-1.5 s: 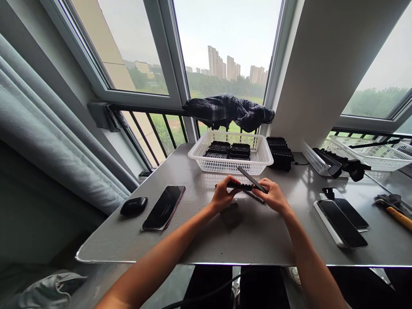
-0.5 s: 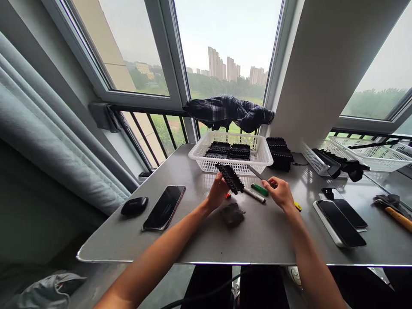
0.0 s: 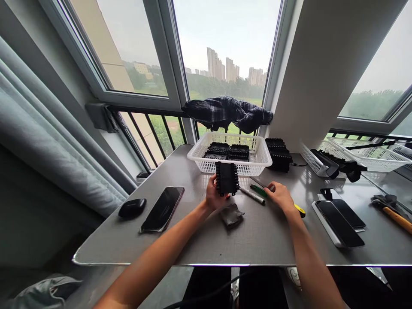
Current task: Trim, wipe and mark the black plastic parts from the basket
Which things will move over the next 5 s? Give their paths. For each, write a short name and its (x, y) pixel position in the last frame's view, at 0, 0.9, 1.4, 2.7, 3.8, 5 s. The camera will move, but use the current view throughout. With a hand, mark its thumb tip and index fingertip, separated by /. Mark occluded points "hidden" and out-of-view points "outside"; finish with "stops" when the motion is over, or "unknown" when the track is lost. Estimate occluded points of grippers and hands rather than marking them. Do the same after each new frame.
black plastic part: (227, 179) (227, 178) (225, 178) (224, 174) (237, 140) (236, 140)
metal file with yellow-black handle: (277, 196) (274, 200) (285, 202) stops
small gray cloth: (231, 215) (231, 215) (231, 215) (246, 192) (249, 131) (253, 130)
left hand: (218, 174)/(225, 179) (215, 171)/(230, 172) (215, 171)/(228, 172) (216, 168)/(229, 169) (225, 125)/(240, 129) (226, 123)/(240, 127)
right hand: (265, 189)/(268, 191) (263, 191)/(265, 194) (237, 205)/(240, 201) (247, 187)/(243, 187) (253, 142)/(245, 127) (257, 136)/(251, 121)

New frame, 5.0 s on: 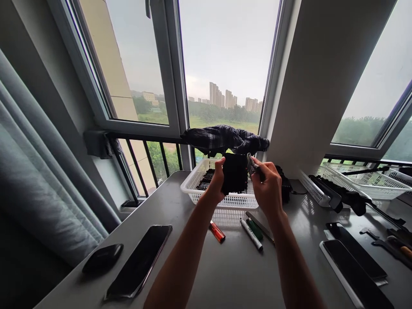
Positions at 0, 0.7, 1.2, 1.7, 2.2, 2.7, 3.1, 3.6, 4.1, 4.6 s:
black plastic part: (235, 173) (225, 167) (228, 168) (232, 168) (237, 168) (231, 171) (231, 172) (242, 172) (231, 172) hidden
small gray cloth: (253, 167) (232, 181) (235, 185) (252, 167) (237, 176) (233, 180) (233, 188) (239, 171) (236, 185) (228, 177)
left hand: (225, 157)/(239, 160) (214, 153)/(231, 152) (217, 155)/(231, 152) unknown
right hand: (257, 172)/(250, 156) (235, 189)/(226, 178) (236, 188)/(230, 194) (255, 173)/(248, 161) (240, 181)/(235, 169) (236, 188)/(230, 183) (238, 189)/(235, 198) (239, 178)/(231, 167) (243, 183)/(238, 192) (233, 186)/(222, 173)

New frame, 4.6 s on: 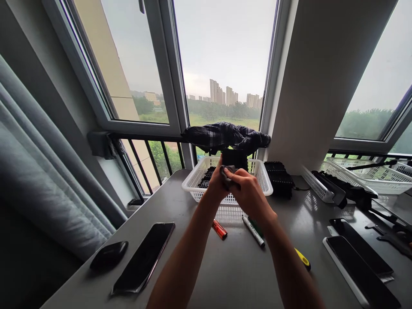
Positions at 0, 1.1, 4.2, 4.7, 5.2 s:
black plastic part: hidden (235, 172) hidden (239, 181) (226, 167)
small gray cloth: (227, 174) (258, 166) (230, 194) (244, 168) (231, 191)
right hand: (232, 183)/(220, 170) (258, 161)/(257, 163) (236, 193)/(219, 191) (247, 172)/(239, 157) (237, 191)/(225, 190)

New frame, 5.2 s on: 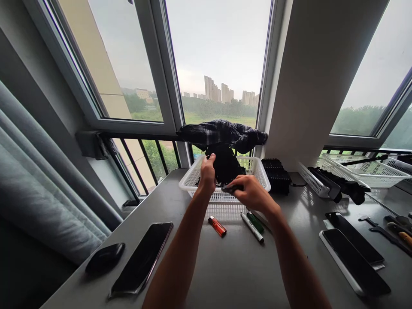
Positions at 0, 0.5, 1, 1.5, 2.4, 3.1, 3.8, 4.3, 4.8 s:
black plastic part: (225, 165) (239, 158) (241, 171) (233, 163) (242, 170) (245, 171) (238, 167) (235, 162) (232, 164)
small gray cloth: (230, 189) (258, 167) (262, 163) (255, 169) (262, 164) (266, 163) (261, 172) (260, 168) (260, 168)
left hand: (216, 151)/(215, 154) (238, 165)/(229, 154) (244, 175)/(243, 165) (239, 162)/(234, 157) (244, 171)/(245, 163) (247, 172)/(247, 164) (233, 167)/(232, 175) (224, 152)/(223, 144) (215, 148)/(237, 149)
right hand: (237, 189)/(224, 189) (254, 166)/(253, 159) (265, 161)/(261, 155) (258, 169)/(252, 163) (258, 160)/(262, 159) (262, 159)/(265, 158) (255, 164)/(256, 162) (251, 168)/(258, 161) (255, 162)/(257, 160)

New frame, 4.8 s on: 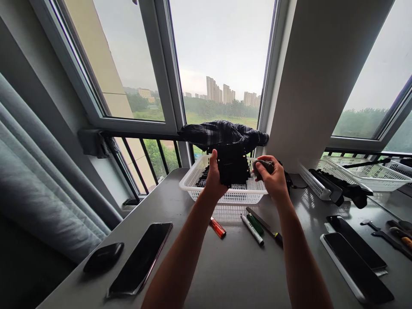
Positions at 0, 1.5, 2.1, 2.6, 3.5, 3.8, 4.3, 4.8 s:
black plastic part: (232, 165) (246, 176) (229, 164) (230, 165) (234, 166) stops
small gray cloth: (261, 169) (261, 168) (238, 180) (236, 181) (237, 178) (235, 184) (233, 185) (232, 187)
left hand: (216, 148)/(238, 150) (243, 158)/(254, 164) (215, 147)/(235, 151) (216, 147)/(236, 150) (220, 149)/(240, 154) (218, 148)/(238, 153) (218, 149)/(238, 155) (219, 149)/(241, 155)
right hand: (256, 163)/(258, 161) (257, 166)/(254, 162) (238, 182)/(230, 178) (236, 182)/(227, 172) (237, 182)/(227, 170) (238, 187)/(227, 179) (232, 186)/(223, 184) (232, 184)/(223, 182)

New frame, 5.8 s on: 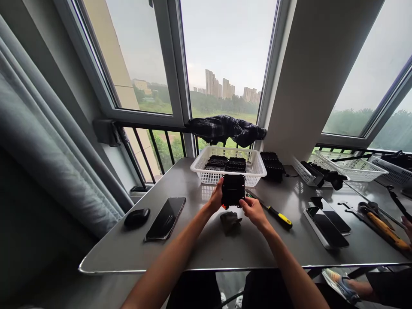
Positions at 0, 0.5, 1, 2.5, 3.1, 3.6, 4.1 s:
black plastic part: (233, 190) (236, 180) (232, 178) (246, 187) stops
white marker pen: (249, 202) (249, 202) (249, 204) (263, 192) (258, 193) (259, 193) (259, 197)
left hand: (224, 177)/(237, 183) (233, 187)/(233, 184) (230, 186)/(228, 181) (240, 194)/(240, 188) stops
right hand: (239, 199)/(240, 206) (251, 185)/(248, 189) (249, 201)/(252, 201) (255, 192)/(254, 197) (248, 194)/(249, 198) (249, 193)/(250, 199) (252, 195)/(250, 193)

